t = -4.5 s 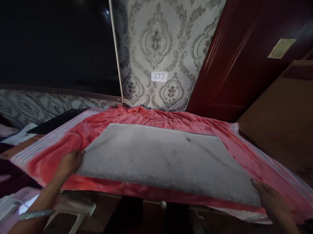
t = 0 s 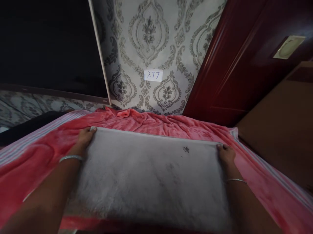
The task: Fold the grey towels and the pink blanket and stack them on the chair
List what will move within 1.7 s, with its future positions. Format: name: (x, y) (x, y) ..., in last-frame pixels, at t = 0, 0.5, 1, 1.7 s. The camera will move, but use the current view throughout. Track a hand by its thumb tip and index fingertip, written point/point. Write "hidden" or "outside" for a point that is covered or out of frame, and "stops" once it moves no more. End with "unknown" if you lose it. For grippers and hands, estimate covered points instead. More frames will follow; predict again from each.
grey towel: (152, 175) (149, 173) (163, 130) (160, 148)
left hand: (96, 129)/(96, 131) (69, 112)/(67, 114) (50, 70)/(44, 67) (55, 109)/(57, 108)
right hand: (217, 144)/(216, 146) (263, 146)/(268, 146) (309, 115)/outside (279, 144)/(286, 142)

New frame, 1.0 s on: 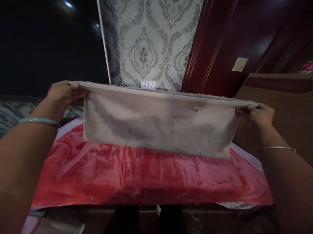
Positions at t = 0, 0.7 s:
grey towel: (157, 122) (156, 135)
left hand: (81, 86)/(77, 84) (82, 111)/(83, 111)
right hand: (245, 108)/(247, 105) (233, 127)/(235, 125)

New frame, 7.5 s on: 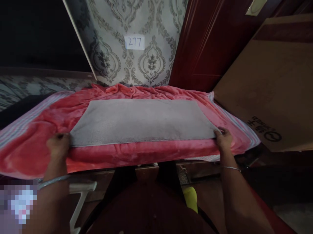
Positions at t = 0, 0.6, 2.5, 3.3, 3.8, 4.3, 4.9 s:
grey towel: (144, 121) (145, 121) (146, 122) (147, 123) (138, 125) (138, 128) (149, 127)
right hand: (216, 130)/(218, 127) (160, 131)/(159, 124) (174, 125)/(174, 119) (142, 129)/(141, 121) (144, 114)/(144, 108) (180, 106)/(181, 103) (176, 118)/(176, 113)

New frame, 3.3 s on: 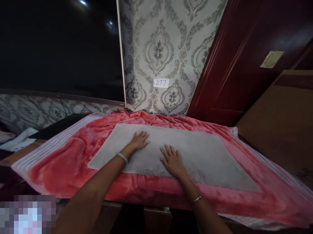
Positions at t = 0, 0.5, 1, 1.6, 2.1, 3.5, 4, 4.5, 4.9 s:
grey towel: (166, 151) (156, 151) (155, 154) (167, 156) (172, 154) (178, 153) (183, 152) stops
left hand: (148, 142)/(149, 135) (144, 132)/(142, 127) (144, 131)/(142, 127) (144, 133)/(143, 128) (130, 135)/(128, 131) (150, 132)/(151, 128) (174, 147)/(174, 142) (144, 134)/(144, 136) (142, 140)/(141, 138)
right hand: (161, 158)/(160, 149) (164, 141)/(165, 135) (202, 138)/(203, 134) (198, 151)/(198, 144) (198, 154)/(199, 148) (197, 153)/(198, 146) (197, 153)/(198, 146) (190, 146)/(189, 141) (171, 143)/(167, 136)

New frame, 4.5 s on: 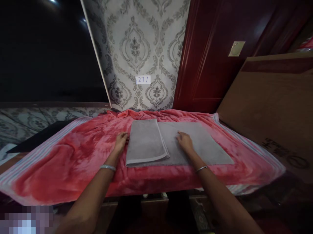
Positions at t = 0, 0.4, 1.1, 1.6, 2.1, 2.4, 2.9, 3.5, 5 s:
left hand: (131, 132)/(132, 134) (130, 138)/(130, 136) (133, 138)/(132, 138) (132, 139)/(133, 138) (131, 139)/(133, 138) (131, 139)/(133, 138) (131, 140)/(133, 139) (135, 133)/(136, 131) (144, 132)/(143, 133)
right hand: (176, 137)/(176, 132) (159, 137)/(155, 130) (168, 138)/(165, 133) (171, 138)/(169, 132) (171, 139)/(171, 132) (175, 147)/(173, 141) (176, 149)/(172, 143) (177, 142)/(173, 138) (158, 129)/(159, 124)

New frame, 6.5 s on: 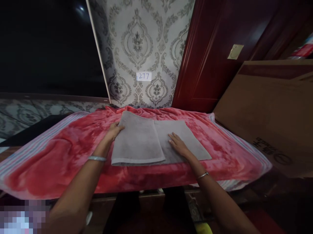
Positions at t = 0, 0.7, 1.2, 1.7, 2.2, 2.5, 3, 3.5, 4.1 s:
left hand: (125, 127)/(125, 124) (122, 142)/(120, 134) (127, 145)/(123, 136) (127, 145)/(123, 136) (137, 149)/(138, 139) (139, 156)/(142, 144) (143, 181)/(153, 171) (152, 159)/(156, 149) (154, 173)/(163, 170)
right hand: (168, 141)/(167, 135) (142, 147)/(141, 139) (135, 157)/(134, 147) (144, 167)/(140, 159) (134, 127)/(129, 123) (133, 135)/(130, 130) (134, 134)/(131, 130) (137, 130)/(134, 127) (137, 130)/(134, 127)

